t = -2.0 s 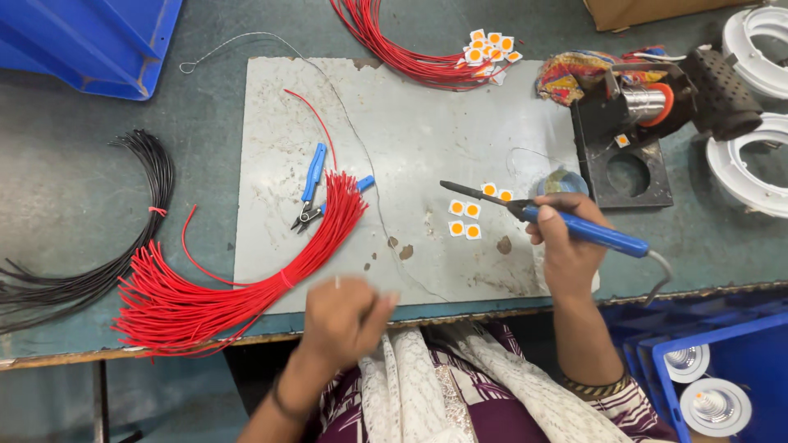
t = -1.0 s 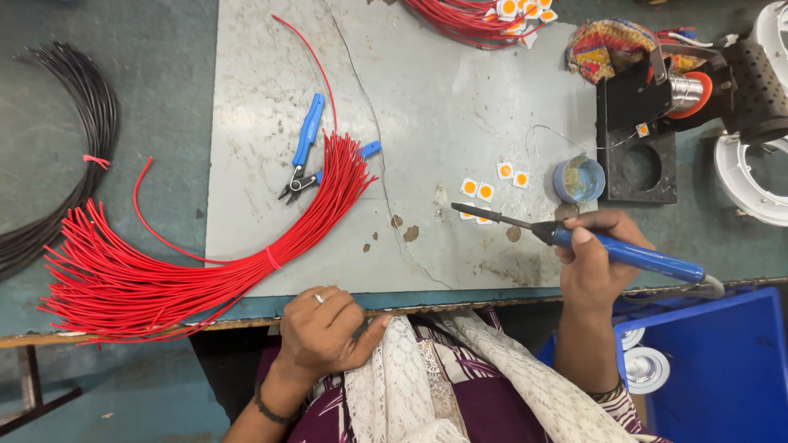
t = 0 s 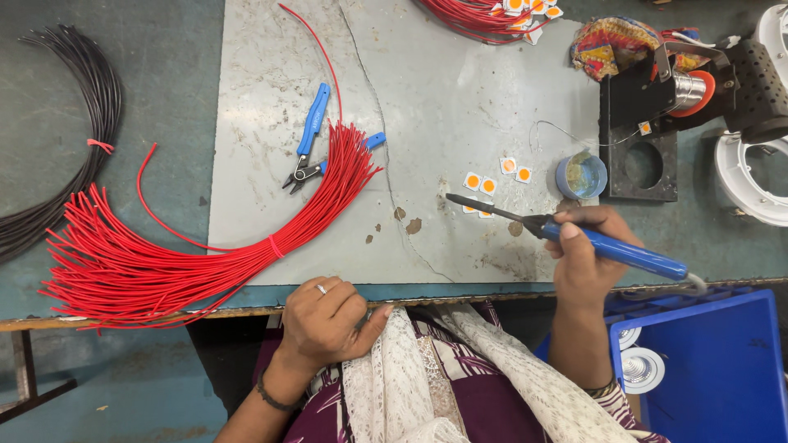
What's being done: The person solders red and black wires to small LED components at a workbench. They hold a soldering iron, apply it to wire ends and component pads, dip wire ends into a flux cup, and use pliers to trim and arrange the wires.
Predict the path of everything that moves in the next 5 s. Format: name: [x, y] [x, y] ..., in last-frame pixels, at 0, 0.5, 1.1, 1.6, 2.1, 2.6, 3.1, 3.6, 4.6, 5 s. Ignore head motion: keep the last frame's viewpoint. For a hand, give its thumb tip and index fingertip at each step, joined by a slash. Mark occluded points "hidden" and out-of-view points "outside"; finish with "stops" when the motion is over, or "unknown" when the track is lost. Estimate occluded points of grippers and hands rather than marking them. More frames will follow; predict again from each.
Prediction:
blue soldering iron: [569, 234] [574, 238] [586, 264] [692, 274] [649, 294] [558, 352] [540, 349] [582, 360] [550, 346] [541, 342]
left hand: [388, 303]/[352, 318] [387, 303]/[352, 318] [384, 301]/[350, 315] [374, 298]/[341, 314] [369, 292]/[340, 311] [402, 312]/[377, 330] [426, 313]/[398, 329] [421, 310]/[395, 326] [423, 304]/[394, 320] [422, 303]/[392, 320]
right hand: [568, 224]/[567, 220] [573, 228]/[572, 224] [577, 247]/[575, 244] [715, 274]/[690, 259] [666, 290]/[643, 279] [525, 357]/[544, 340] [500, 355]/[517, 342] [549, 362]/[558, 339] [511, 349]/[527, 339] [506, 344]/[520, 338]

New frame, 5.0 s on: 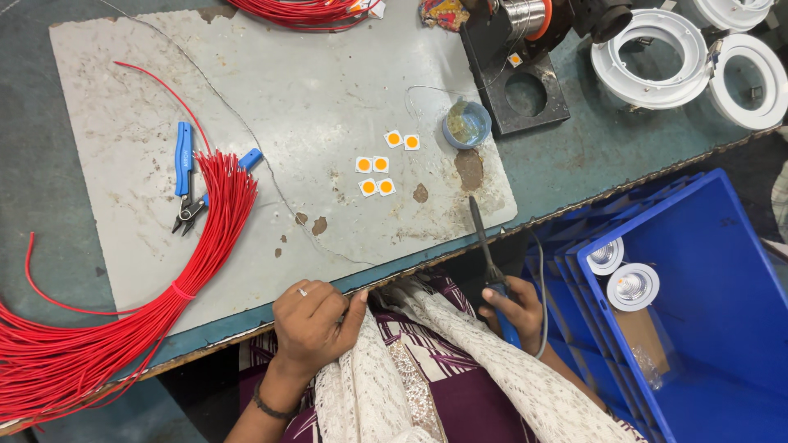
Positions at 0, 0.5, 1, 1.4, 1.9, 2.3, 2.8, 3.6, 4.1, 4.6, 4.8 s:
blue soldering iron: [497, 288] [659, 202] [660, 54] [614, 46] [614, 46] [614, 46] [614, 46] [614, 46] [614, 46] hidden hidden
large tied bundle of red wires: [171, 303] [171, 303] [150, 321] [152, 323] [189, 352] [176, 352] [159, 374] [159, 365] [104, 343] [184, 337] [180, 340]
small bunch of red wires: hidden hidden hidden hidden hidden hidden hidden [563, 233] [258, 284] [293, 244] [292, 249]
left hand: [364, 289]/[339, 315] [343, 293]/[323, 318] [260, 243]/[203, 210] [232, 233]/[201, 230] [254, 271]/[250, 268] [257, 265]/[246, 258] [212, 265]/[193, 280] [253, 290]/[229, 290] [182, 310]/[170, 312] [258, 306]/[251, 289] [255, 303]/[251, 290]
right hand: [480, 302]/[486, 291] [652, 207]/[652, 181] [706, 58]/[684, 52] [622, 56]/[610, 47] [274, 288]/[250, 270] [269, 249]/[251, 251] [254, 254]/[237, 216] outside [253, 324]/[248, 317] [276, 273]/[264, 262] [266, 272]/[265, 266]

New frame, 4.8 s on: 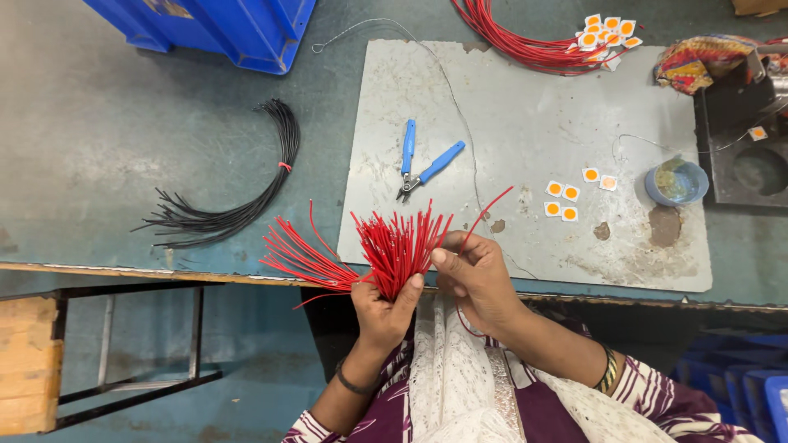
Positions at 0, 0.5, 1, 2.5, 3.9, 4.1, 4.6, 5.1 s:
large tied bundle of red wires: [369, 276] [364, 273] [365, 272] [350, 259] [255, 204] stops
small bunch of red wires: [463, 244] [459, 242] [448, 243] [429, 249] outside outside [746, 390] [622, 350]
left hand: [419, 275]/[418, 264] [413, 273]/[413, 263] [414, 271]/[414, 264] [394, 244]/[400, 254] [593, 362]/[613, 308] outside [711, 413]/[708, 389] [605, 359]/[615, 354]
right hand: [437, 254]/[435, 249] [436, 250]/[434, 251] [436, 246]/[428, 239] [442, 232]/[428, 236] outside outside [774, 396]/[716, 395] [681, 333]/[646, 326]

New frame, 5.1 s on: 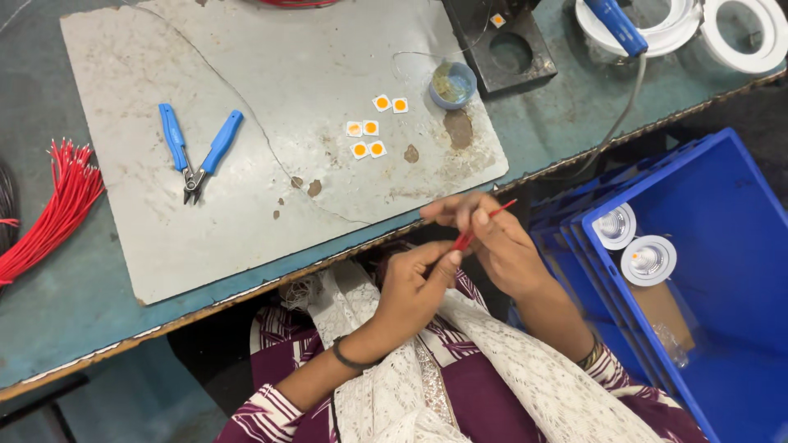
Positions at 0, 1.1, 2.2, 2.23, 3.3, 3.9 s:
small bunch of red wires: [462, 244] [444, 230] [409, 226] [407, 223] [378, 218] [355, 235]
left hand: [455, 258]/[463, 250] [446, 243]/[454, 228] [403, 236]/[409, 220] [401, 235]/[407, 217] [381, 228]/[389, 209] [352, 247]/[362, 234]
right hand: [491, 208]/[468, 214] [451, 227]/[456, 177] [414, 218]/[405, 178] [413, 215]/[402, 176] [388, 210]/[375, 171] [364, 238]/[352, 191]

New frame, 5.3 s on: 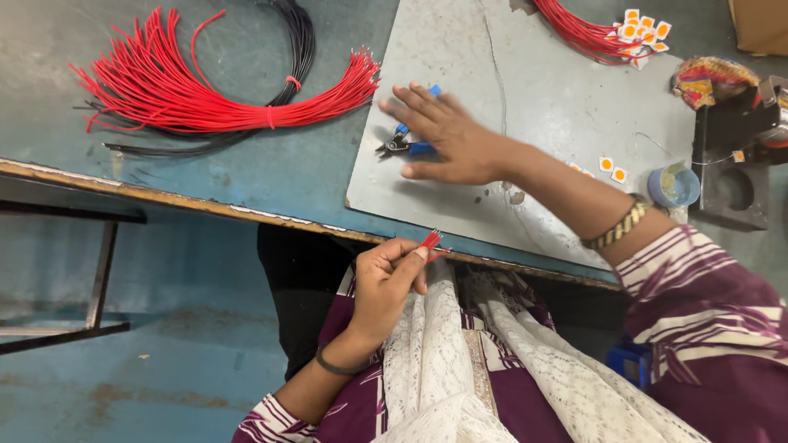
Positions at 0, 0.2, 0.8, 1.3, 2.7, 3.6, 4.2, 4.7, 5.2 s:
small bunch of red wires: [427, 245] [432, 253] [429, 272] [435, 277] [434, 279] [399, 260] [399, 261] [415, 251] [591, 263]
blue-handled cutting pliers: [411, 137] [417, 136] [497, 273] [487, 292] [484, 296] [467, 291] [477, 277] [416, 137] [415, 140]
left hand: [422, 251]/[433, 258] [426, 258]/[436, 260] [447, 266]/[453, 261] [459, 273]/[464, 264] [455, 275]/[461, 273] [412, 261]/[423, 270] [415, 257]/[424, 258] [410, 261]/[429, 262] [585, 275]/[588, 267]
right hand: [406, 167]/[389, 104] [421, 160]/[400, 115] [518, 278]/[478, 257] [499, 305]/[467, 281] [495, 306]/[465, 288] [475, 292]/[447, 286] [494, 281]/[456, 265] [408, 159]/[401, 119] [607, 287]/[577, 259]

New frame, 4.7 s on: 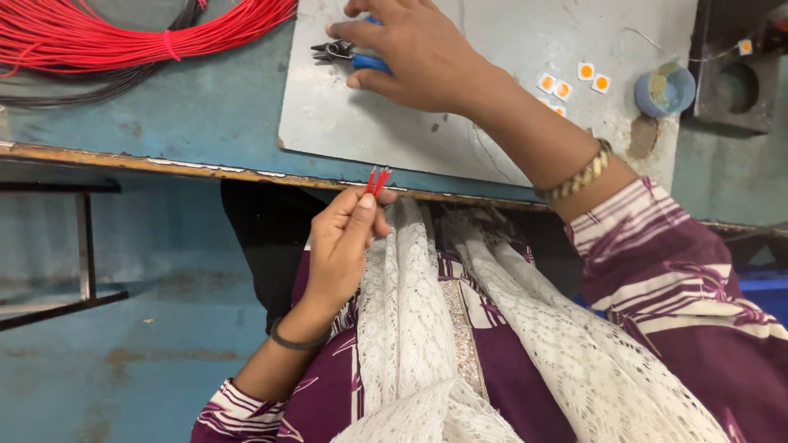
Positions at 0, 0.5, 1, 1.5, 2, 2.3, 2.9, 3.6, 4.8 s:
small bunch of red wires: [374, 188] [563, 182] [624, 166] [614, 172] [577, 151] [559, 197] [465, 183] [519, 229] [467, 192]
small blue flux cup: [665, 91] [665, 91] [665, 91] [665, 91] [665, 91] [665, 91] [631, 96] [570, 220] [559, 222]
left hand: [368, 200]/[391, 199] [554, 196]/[560, 187] [616, 183]/[618, 170] [609, 189]/[609, 177] [586, 165]/[591, 147] [554, 198]/[554, 189] [462, 190]/[458, 194] [516, 231]/[504, 237] [492, 207]/[489, 208]
right hand: [356, 83]/[339, 31] [579, 206]/[549, 179] [645, 162]/[607, 146] [627, 169]/[619, 144] [605, 139]/[615, 119] [605, 161]/[629, 109] [598, 117]/[704, 60] [532, 241]/[649, 210] [535, 254]/[636, 169]

